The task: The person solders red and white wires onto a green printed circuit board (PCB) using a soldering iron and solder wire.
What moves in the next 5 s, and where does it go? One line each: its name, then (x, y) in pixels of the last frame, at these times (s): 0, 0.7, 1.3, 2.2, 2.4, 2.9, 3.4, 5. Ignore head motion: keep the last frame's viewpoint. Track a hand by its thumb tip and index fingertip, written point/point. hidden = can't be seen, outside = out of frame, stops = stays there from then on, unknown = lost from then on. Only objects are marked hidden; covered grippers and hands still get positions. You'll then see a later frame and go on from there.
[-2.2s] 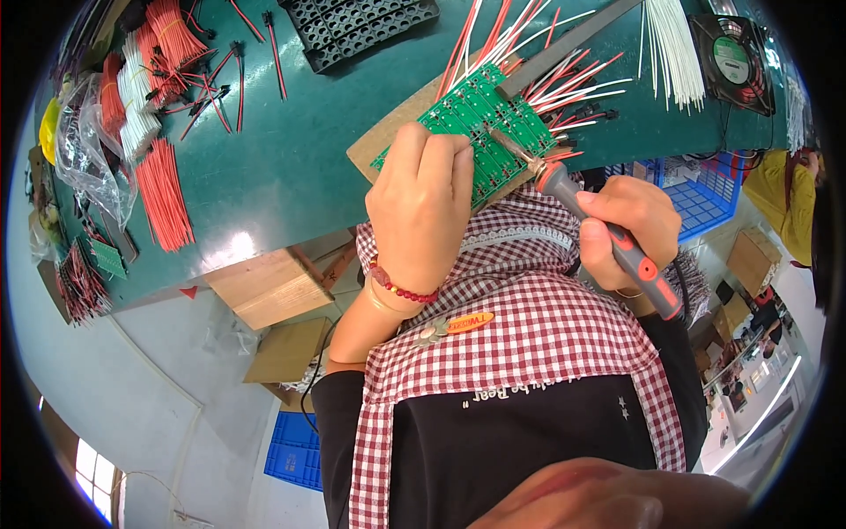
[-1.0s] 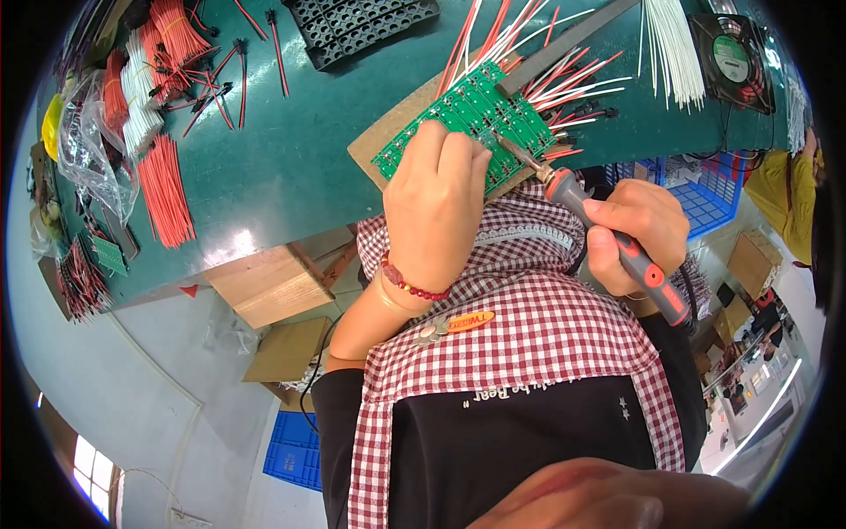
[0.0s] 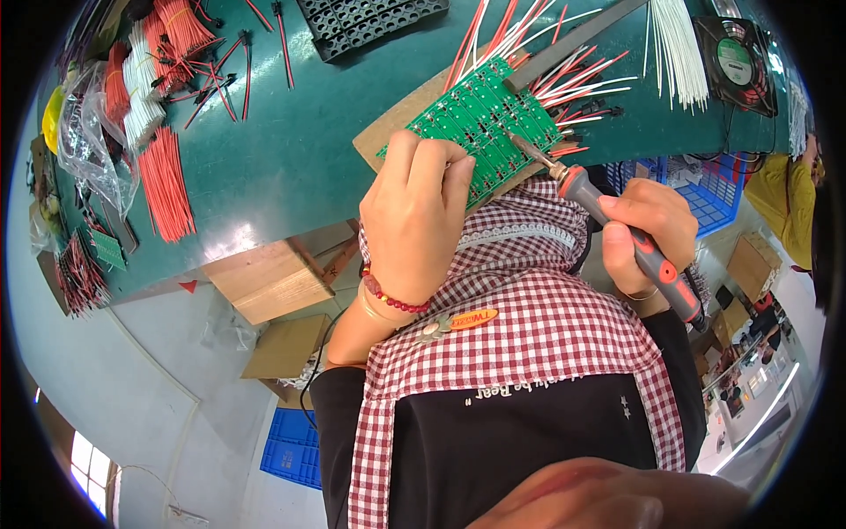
gray and orange soldering iron: (607, 216) (585, 212) (578, 226) (595, 209) (594, 211) (598, 219) (579, 214) (595, 225)
thin silver solder wire: (480, 152) (462, 154) (468, 147) (474, 150) (479, 152) (492, 157) (455, 152) (457, 154)
left hand: (457, 163)/(450, 161) (445, 166)/(435, 168) (448, 159)/(441, 162) (454, 158)/(446, 162) (461, 159)/(452, 163) (471, 163)/(466, 168) (438, 163)/(430, 161) (445, 170)/(439, 171)
right hand: (603, 226)/(608, 200) (582, 220)/(587, 197) (574, 228)/(578, 208) (591, 221)/(596, 196) (591, 221)/(594, 196) (594, 230)/(596, 207) (575, 223)/(575, 198) (593, 236)/(595, 211)

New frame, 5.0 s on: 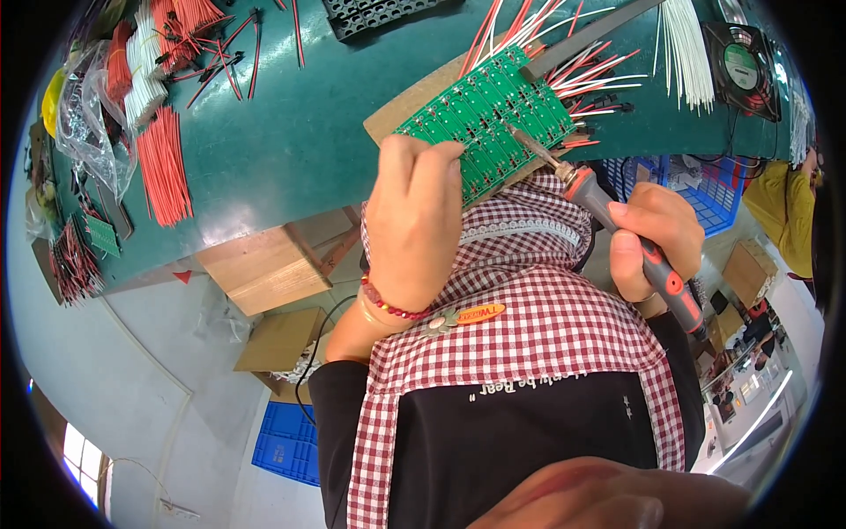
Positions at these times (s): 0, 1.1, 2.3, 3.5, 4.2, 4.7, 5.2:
gray and orange soldering iron: (609, 220) (554, 237) (577, 228) (560, 236) (585, 226) (579, 227) (587, 229)
thin silver solder wire: (471, 143) (458, 144) (450, 158) (464, 159) (461, 153) (467, 161) (464, 163)
left hand: (458, 158)/(452, 159) (444, 156)/(439, 155) (434, 170)/(425, 173) (446, 168)/(440, 170) (445, 166)/(442, 164) (446, 171)/(438, 175) (442, 172)/(436, 174)
right hand: (606, 230)/(610, 206) (552, 241)/(555, 222) (579, 235)/(580, 216) (562, 238)/(561, 219) (585, 237)/(585, 215) (579, 235)/(580, 211) (585, 237)/(587, 215)

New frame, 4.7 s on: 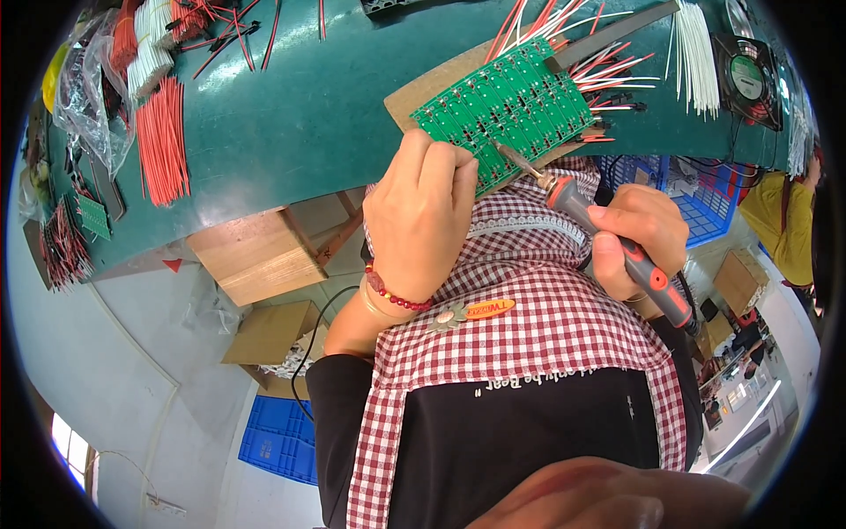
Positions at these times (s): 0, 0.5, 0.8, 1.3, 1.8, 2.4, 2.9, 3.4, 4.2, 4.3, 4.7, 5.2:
gray and orange soldering iron: (595, 225) (605, 227) (588, 226) (569, 219) (555, 233) (570, 227) (590, 226) (595, 230) (540, 240) (536, 241) (554, 235) (558, 237)
thin silver solder wire: (481, 153) (479, 155) (459, 152) (456, 151) (460, 151) (465, 149) (469, 157) (456, 152) (452, 153) (450, 150) (454, 160) (462, 159)
left hand: (459, 163)/(452, 166) (455, 163)/(450, 165) (440, 164)/(433, 165) (439, 160)/(430, 162) (446, 161)/(436, 158) (448, 161)/(441, 159) (452, 166)/(441, 167) (442, 167)/(433, 170) (444, 165)/(432, 166) (441, 164)/(431, 164) (438, 172)/(430, 176) (450, 168)/(440, 172)
right hand: (595, 233)/(597, 209) (602, 235)/(606, 212) (588, 235)/(592, 213) (568, 230)/(571, 205) (554, 242)/(558, 221) (569, 235)/(570, 214) (588, 234)/(592, 213) (596, 239)/(599, 217) (537, 245)/(538, 227) (537, 247)/(537, 230) (555, 244)/(556, 222) (559, 245)/(557, 227)

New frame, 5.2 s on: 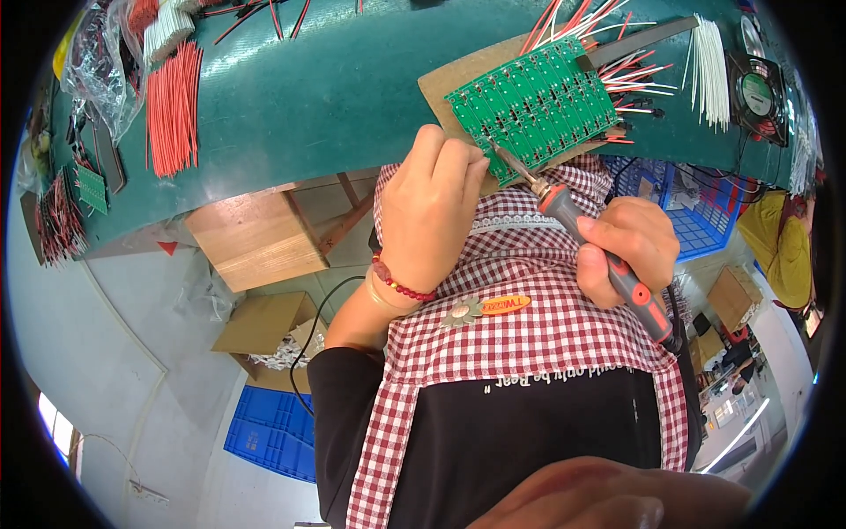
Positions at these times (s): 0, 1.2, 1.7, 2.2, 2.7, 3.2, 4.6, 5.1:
gray and orange soldering iron: (583, 233) (607, 236) (598, 252) (588, 261) (601, 253) (603, 253) (615, 251) (633, 249)
thin silver solder wire: (488, 151) (479, 153) (497, 173) (500, 171) (510, 169) (513, 156) (538, 153) (548, 143)
left hand: (475, 159)/(466, 161) (466, 168)/(457, 165) (482, 189)/(469, 190) (487, 176)/(478, 176) (488, 177)/(482, 180) (489, 164)/(496, 159) (522, 157)/(527, 143) (524, 151)/(543, 130)
right hand: (582, 242)/(584, 222) (608, 246)/(613, 226) (599, 258)/(605, 240) (586, 264)/(592, 249) (600, 259)/(608, 239) (602, 257)/(610, 243) (613, 256)/(623, 240) (631, 252)/(643, 235)

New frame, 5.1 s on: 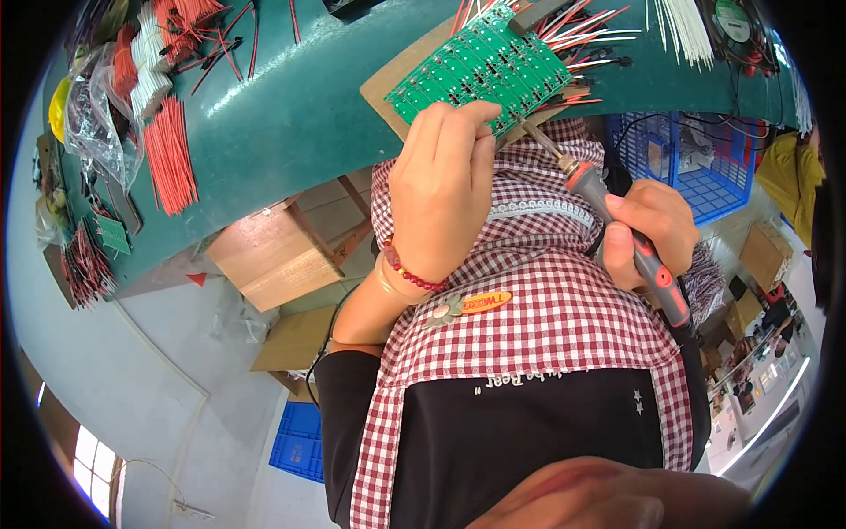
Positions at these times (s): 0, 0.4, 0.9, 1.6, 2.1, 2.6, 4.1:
gray and orange soldering iron: (608, 213) (604, 208) (642, 152) (657, 160) (617, 189) (638, 187) (627, 188)
thin silver solder wire: (497, 122) (502, 121) (496, 131) (488, 147) (496, 131) (497, 127) (520, 107)
left hand: (477, 135)/(486, 110) (483, 127)/(491, 103) (533, 188)/(526, 179) (473, 160)/(465, 163) (478, 143)/(468, 147) (481, 138)/(472, 141) (500, 115)/(496, 120)
right hand: (608, 217)/(616, 196) (601, 217)/(607, 197) (614, 210)/(624, 181) (647, 204)/(658, 163) (619, 204)/(613, 178) (634, 201)/(637, 174) (622, 198)/(628, 177)

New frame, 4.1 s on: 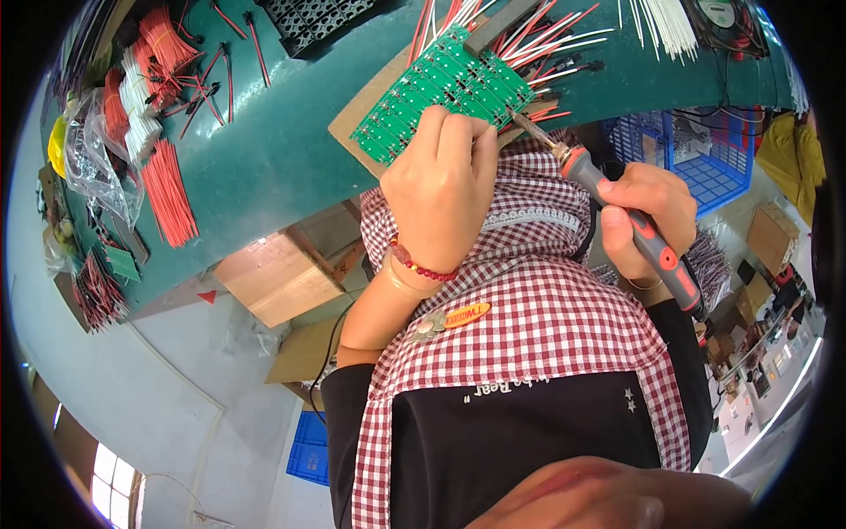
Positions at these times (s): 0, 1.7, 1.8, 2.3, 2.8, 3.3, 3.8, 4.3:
gray and orange soldering iron: (609, 198) (624, 186) (623, 184) (638, 175) (624, 185) (654, 137) (636, 76) (620, 115)
thin silver solder wire: (498, 122) (510, 110) (511, 110) (521, 107) (525, 108) (468, 113) (442, 147) (475, 146)
left hand: (479, 130)/(474, 138) (494, 125)/(493, 108) (495, 126)/(494, 110) (506, 119)/(505, 99) (511, 121)/(510, 102) (458, 131)/(450, 116) (440, 162)/(418, 156) (463, 161)/(450, 159)
right hand: (606, 208)/(609, 187) (625, 195)/(627, 175) (620, 194)/(621, 173) (634, 185)/(637, 164) (619, 199)/(622, 177) (656, 207)/(650, 140) (622, 157)/(618, 89) (626, 201)/(612, 122)

